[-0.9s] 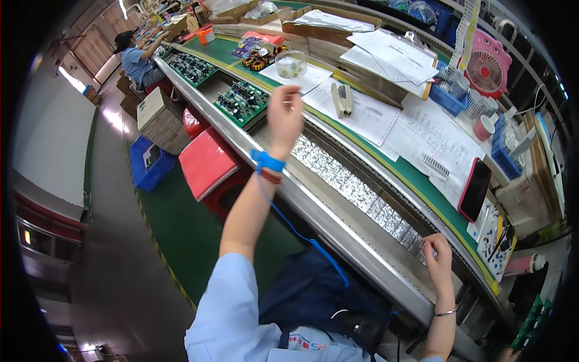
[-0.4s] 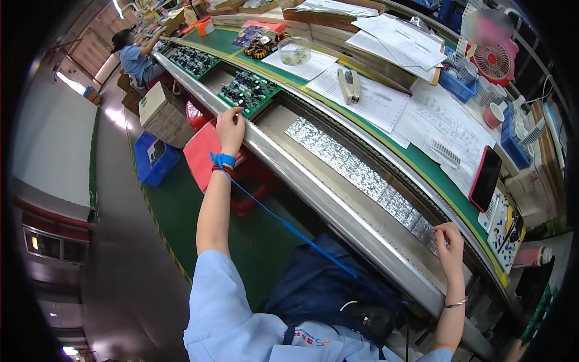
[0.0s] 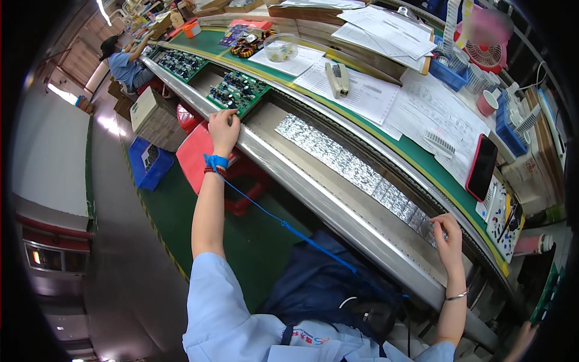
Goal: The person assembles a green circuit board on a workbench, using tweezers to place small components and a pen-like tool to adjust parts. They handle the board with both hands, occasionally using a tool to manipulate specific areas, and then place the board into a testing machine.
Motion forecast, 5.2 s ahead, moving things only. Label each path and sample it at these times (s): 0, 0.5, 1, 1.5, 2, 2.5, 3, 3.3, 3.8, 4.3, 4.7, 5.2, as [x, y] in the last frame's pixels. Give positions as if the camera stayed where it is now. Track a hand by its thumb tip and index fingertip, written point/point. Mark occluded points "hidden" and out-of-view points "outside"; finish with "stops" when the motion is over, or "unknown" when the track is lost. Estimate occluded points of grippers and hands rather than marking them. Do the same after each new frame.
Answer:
green circuit board: [238, 92] [241, 96] [295, 122] [375, 179] [385, 189] [393, 194] stops
left hand: [234, 116]/[236, 111] [232, 116]/[232, 112] [281, 154]/[285, 148] [366, 231]/[375, 217] [374, 252]/[387, 238] [373, 247]/[382, 236] [375, 249]/[386, 237] [374, 244]/[385, 232] [379, 246]/[388, 232] [380, 248]/[391, 235] [375, 250]/[390, 238] [356, 222]/[379, 208]
right hand: [437, 224]/[434, 224] [431, 224]/[430, 221] [448, 213]/[454, 205] [450, 212]/[451, 209] [400, 227]/[403, 217] [420, 210]/[423, 202] [418, 203]/[421, 195] [417, 217]/[415, 206] [420, 216]/[418, 200] [420, 219]/[419, 200] [428, 224]/[425, 209] [446, 223]/[443, 218]

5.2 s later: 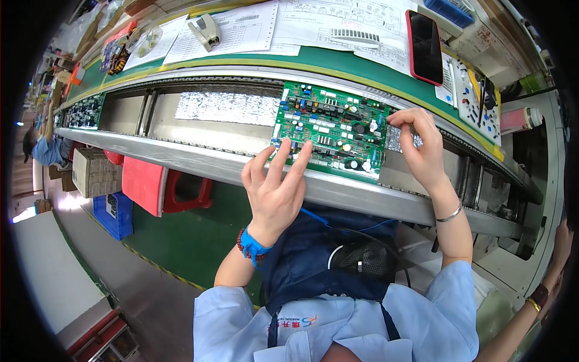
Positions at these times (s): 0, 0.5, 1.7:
left hand: [290, 174]/[306, 146] [277, 182]/[285, 165] [299, 178]/[308, 156]
right hand: [404, 127]/[396, 123] [416, 119]/[411, 116] [430, 114]/[426, 112]

